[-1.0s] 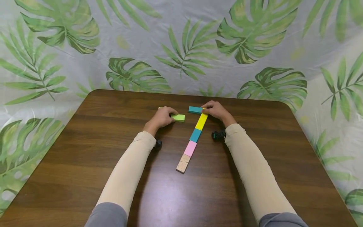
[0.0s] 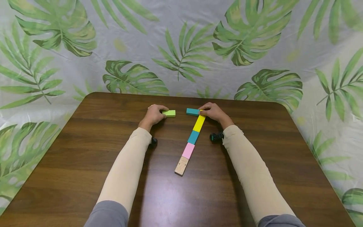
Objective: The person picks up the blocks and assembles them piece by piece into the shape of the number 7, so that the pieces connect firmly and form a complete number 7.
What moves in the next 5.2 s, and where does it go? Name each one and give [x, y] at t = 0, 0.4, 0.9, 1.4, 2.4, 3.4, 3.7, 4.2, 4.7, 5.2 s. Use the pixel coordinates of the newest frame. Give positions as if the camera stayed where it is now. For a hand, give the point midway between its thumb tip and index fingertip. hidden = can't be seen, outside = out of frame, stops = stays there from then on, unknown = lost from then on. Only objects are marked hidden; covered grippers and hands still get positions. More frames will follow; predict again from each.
long lime green block: [169, 113] [171, 112] [172, 112] [173, 111] [180, 111] stops
left hand: [170, 113] [172, 112] [173, 112] [175, 111] [181, 110] [181, 109] [174, 103] [152, 102] [155, 107] [155, 108]

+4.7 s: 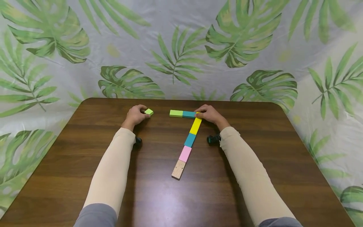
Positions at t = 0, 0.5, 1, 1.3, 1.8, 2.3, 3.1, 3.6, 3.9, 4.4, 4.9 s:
small lime green square block: [149, 112] [149, 112] [153, 113] [153, 112] [156, 112] [160, 112] [164, 113] [166, 113] stops
left hand: [151, 111] [151, 112] [154, 111] [155, 111] [158, 111] [162, 111] [165, 113] [168, 112] unknown

